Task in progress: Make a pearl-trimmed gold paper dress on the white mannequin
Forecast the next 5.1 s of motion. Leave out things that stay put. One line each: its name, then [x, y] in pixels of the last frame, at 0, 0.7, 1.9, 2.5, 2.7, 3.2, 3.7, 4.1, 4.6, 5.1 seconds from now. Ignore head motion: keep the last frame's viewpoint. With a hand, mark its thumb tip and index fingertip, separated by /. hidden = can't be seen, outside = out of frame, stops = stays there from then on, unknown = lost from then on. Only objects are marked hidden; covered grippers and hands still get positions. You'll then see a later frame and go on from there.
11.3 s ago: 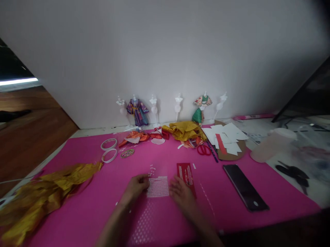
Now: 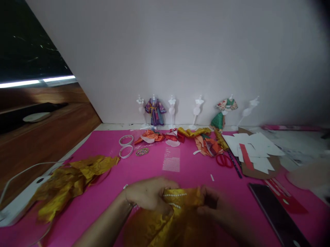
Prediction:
gold paper sheet: [173, 220] [173, 222] [187, 224] [183, 225] [182, 225] [176, 228] [175, 233] [177, 233] [185, 224] [192, 221]
short pearl strip: [174, 205] [173, 203] [184, 209] [187, 208] [187, 208] [183, 207] [185, 214] [183, 216] [186, 209] [196, 206]
left hand: [173, 224]/[175, 209] [171, 227]/[178, 209] [173, 242]/[184, 222] [186, 226]/[187, 218] [185, 226]/[187, 218] [183, 221]/[182, 216] [190, 239]/[183, 226] [180, 233]/[182, 227] [184, 219]/[194, 216] [197, 202]/[191, 205]
right hand: [196, 211]/[201, 207] [199, 208]/[203, 206] [205, 206]/[195, 203] [205, 210]/[194, 204] [202, 206]/[191, 206] [193, 210]/[191, 209] [193, 211]/[194, 216] [196, 212]/[197, 221] [196, 210]/[198, 219] [196, 197]/[199, 205]

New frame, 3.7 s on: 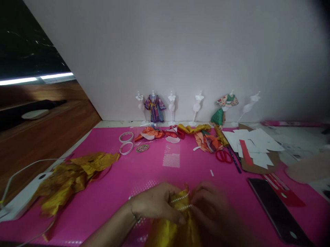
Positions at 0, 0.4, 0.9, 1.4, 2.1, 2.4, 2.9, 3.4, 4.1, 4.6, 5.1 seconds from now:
gold paper sheet: [175, 225] [178, 226] [184, 218] [191, 215] [186, 218] [188, 218] [200, 199] [183, 197] [179, 190] stops
short pearl strip: [185, 207] [183, 209] [186, 202] [195, 199] [192, 209] [194, 209] [194, 188] [194, 174] [178, 160] [176, 155] [175, 152]
left hand: [190, 230]/[183, 218] [180, 224]/[182, 219] [183, 212]/[193, 209] [197, 196]/[190, 199] [198, 194]/[195, 203] [198, 193]/[198, 199] [210, 182]/[205, 185] [170, 187]/[173, 194] [178, 167]/[174, 169] [172, 159]/[171, 159] [173, 151]/[171, 152]
right hand: [193, 205]/[193, 209] [195, 205]/[197, 213] [196, 204]/[198, 212] [196, 191]/[199, 199] [200, 212]/[194, 210] [200, 228]/[190, 218] [205, 221]/[198, 219] [194, 171]/[198, 174] [177, 161]/[181, 164] [178, 152]/[180, 151] [178, 146]/[178, 149]

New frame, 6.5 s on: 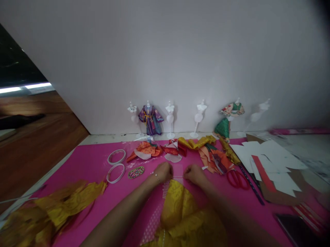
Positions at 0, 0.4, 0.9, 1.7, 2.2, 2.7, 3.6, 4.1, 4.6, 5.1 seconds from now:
short pearl strip: [178, 178] [177, 177] [178, 177] [178, 176] [177, 177] [176, 176] [175, 177] [174, 179] [173, 180] [171, 180]

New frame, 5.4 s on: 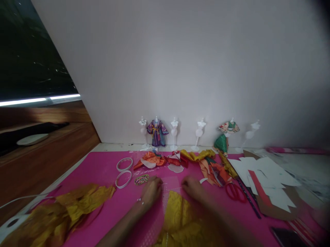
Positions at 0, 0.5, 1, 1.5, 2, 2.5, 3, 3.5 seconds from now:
gold paper sheet: [185, 227] [185, 227] [185, 227] [185, 227] [185, 227] [185, 227] [185, 227] outside
white miniature mannequin: [199, 132] [199, 132] [199, 132] [199, 132] [210, 122] [198, 157] stops
left hand: [164, 185]/[162, 185] [166, 193]/[167, 197] [159, 208]/[163, 195] unknown
right hand: [180, 184]/[181, 183] [178, 184]/[180, 183] [200, 142]/[201, 142] [198, 131]/[200, 130] [207, 122]/[211, 119] [196, 156]/[198, 153] [206, 162]/[215, 150] outside

